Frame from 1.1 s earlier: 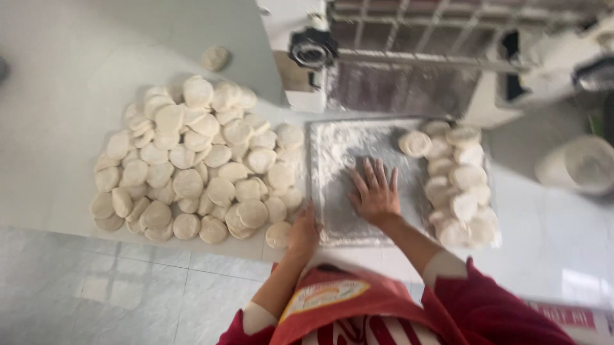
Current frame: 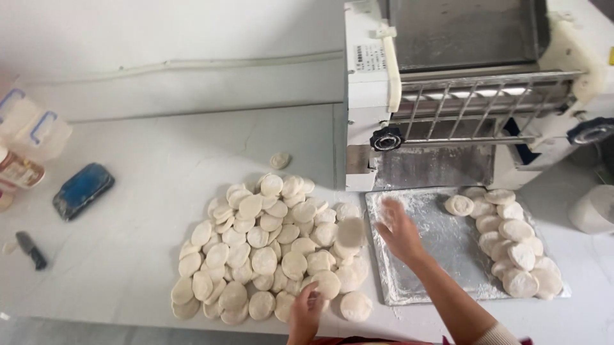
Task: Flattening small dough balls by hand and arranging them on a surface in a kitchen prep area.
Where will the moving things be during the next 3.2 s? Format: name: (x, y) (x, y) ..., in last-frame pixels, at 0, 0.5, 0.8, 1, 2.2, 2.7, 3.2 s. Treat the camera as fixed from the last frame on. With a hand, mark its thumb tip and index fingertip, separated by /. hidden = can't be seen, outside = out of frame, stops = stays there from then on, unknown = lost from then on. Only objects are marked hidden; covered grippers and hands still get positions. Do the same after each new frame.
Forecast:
black star-shaped adjustment knob: (387, 140) (396, 129) (392, 135) (395, 133) (375, 144) stops
black star-shaped adjustment knob: (592, 131) (592, 131) (592, 131) (592, 131) (581, 134) (577, 136) (585, 136)
right hand: (379, 224)/(387, 203) (388, 129)/(398, 127) (370, 140)/(401, 121) (379, 131)/(397, 133) (556, 136)/(585, 120) (559, 131)/(589, 119) (585, 120)/(581, 132)

